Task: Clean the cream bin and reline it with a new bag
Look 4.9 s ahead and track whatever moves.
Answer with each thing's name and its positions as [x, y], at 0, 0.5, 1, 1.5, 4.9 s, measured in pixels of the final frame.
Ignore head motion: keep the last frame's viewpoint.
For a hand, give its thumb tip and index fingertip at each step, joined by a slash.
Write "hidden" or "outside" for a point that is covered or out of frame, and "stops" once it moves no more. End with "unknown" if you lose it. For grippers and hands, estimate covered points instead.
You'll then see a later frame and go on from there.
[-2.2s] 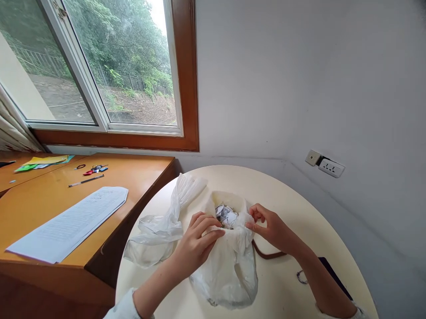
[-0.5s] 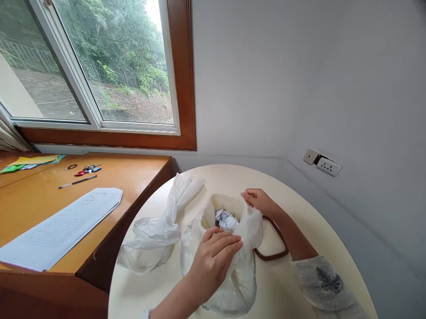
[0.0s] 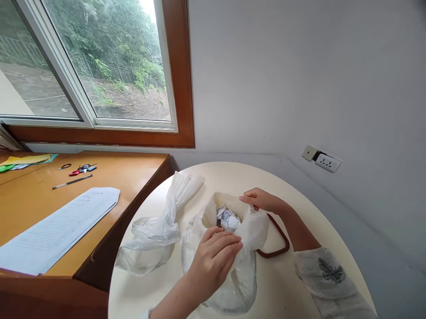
left hand: [234, 249]/[246, 248] [233, 248]/[244, 248] [230, 256]/[241, 259] [224, 263]/[231, 266] [221, 252]/[200, 216]
right hand: [241, 198]/[256, 203] [239, 194]/[255, 198] [235, 185]/[243, 193] [246, 244]/[243, 213] [259, 243]/[256, 245]

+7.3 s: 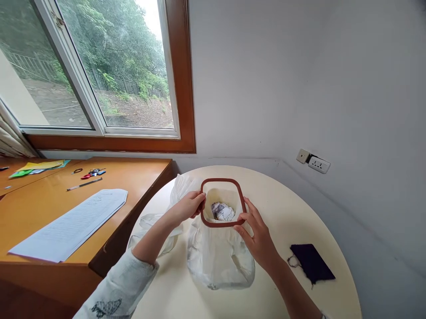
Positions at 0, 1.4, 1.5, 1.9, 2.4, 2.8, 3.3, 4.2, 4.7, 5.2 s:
brown bin rim ring: [223, 202] [222, 205] [222, 206] [223, 205] [224, 206] [225, 205] [225, 206] [224, 207] [211, 176] [211, 176]
left hand: [209, 193]/[205, 206] [209, 197]/[213, 190] [209, 198]/[213, 190] [208, 198]/[213, 191] [219, 200]/[215, 183] [221, 211]/[216, 186] [222, 211]/[216, 186] [210, 210]/[213, 189] [204, 232]/[196, 213] [221, 267]/[226, 243]
right hand: [238, 225]/[237, 222] [233, 225]/[234, 224] [233, 225]/[233, 224] [235, 226]/[232, 220] [235, 214]/[238, 192] [235, 212]/[239, 191] [239, 211]/[237, 196] [244, 214]/[240, 198] [241, 235]/[249, 214] [233, 260]/[242, 236]

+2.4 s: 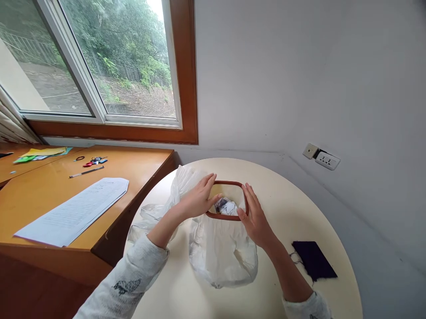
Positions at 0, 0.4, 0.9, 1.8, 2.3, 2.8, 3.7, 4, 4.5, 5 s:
small cream bin: [225, 224] [225, 224] [225, 224] [224, 224] [225, 228] [225, 225] [214, 190] [213, 184] stops
white plastic bin liner: [223, 252] [223, 252] [223, 252] [221, 252] [224, 255] [223, 245] [214, 200] stops
brown bin rim ring: [226, 200] [227, 200] [227, 201] [227, 202] [214, 169] stops
left hand: [221, 194]/[218, 176] [223, 206]/[218, 179] [224, 206]/[218, 179] [211, 204]/[215, 183] [205, 227]/[197, 207] [221, 262]/[227, 238] [213, 214]/[214, 203] [211, 208]/[213, 198] [209, 206]/[211, 195] [211, 214]/[213, 209]
right hand: [238, 209]/[242, 187] [238, 207]/[243, 185] [242, 206]/[240, 190] [247, 209]/[243, 193] [243, 231]/[252, 209] [233, 254]/[243, 231] [225, 213]/[223, 200] [227, 204]/[228, 188] [238, 201]/[242, 188] [269, 244]/[264, 224]

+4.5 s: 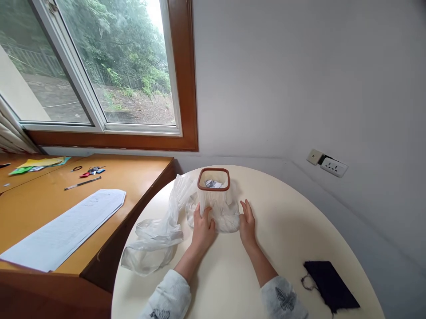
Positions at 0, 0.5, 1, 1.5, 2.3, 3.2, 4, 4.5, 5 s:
purple cloth: [331, 284] [331, 284] [318, 276] [228, 282] [203, 253] stops
left hand: [210, 221]/[212, 209] [213, 231]/[215, 225] [209, 245]/[210, 247] [193, 245]/[193, 247] [192, 245]/[192, 248] outside/[245, 305] outside/[245, 303] stops
right hand: [242, 215]/[246, 200] [279, 267]/[272, 242] [309, 288]/[318, 268] outside/[222, 277] [199, 278]/[193, 251] outside/[260, 303] unknown

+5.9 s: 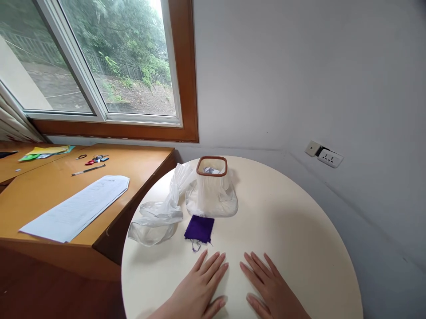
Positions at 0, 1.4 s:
purple cloth: [200, 229] [187, 223]
left hand: [223, 300]/[233, 265] [206, 223]/[205, 231]
right hand: [252, 295]/[240, 266] [223, 191]/[219, 182]

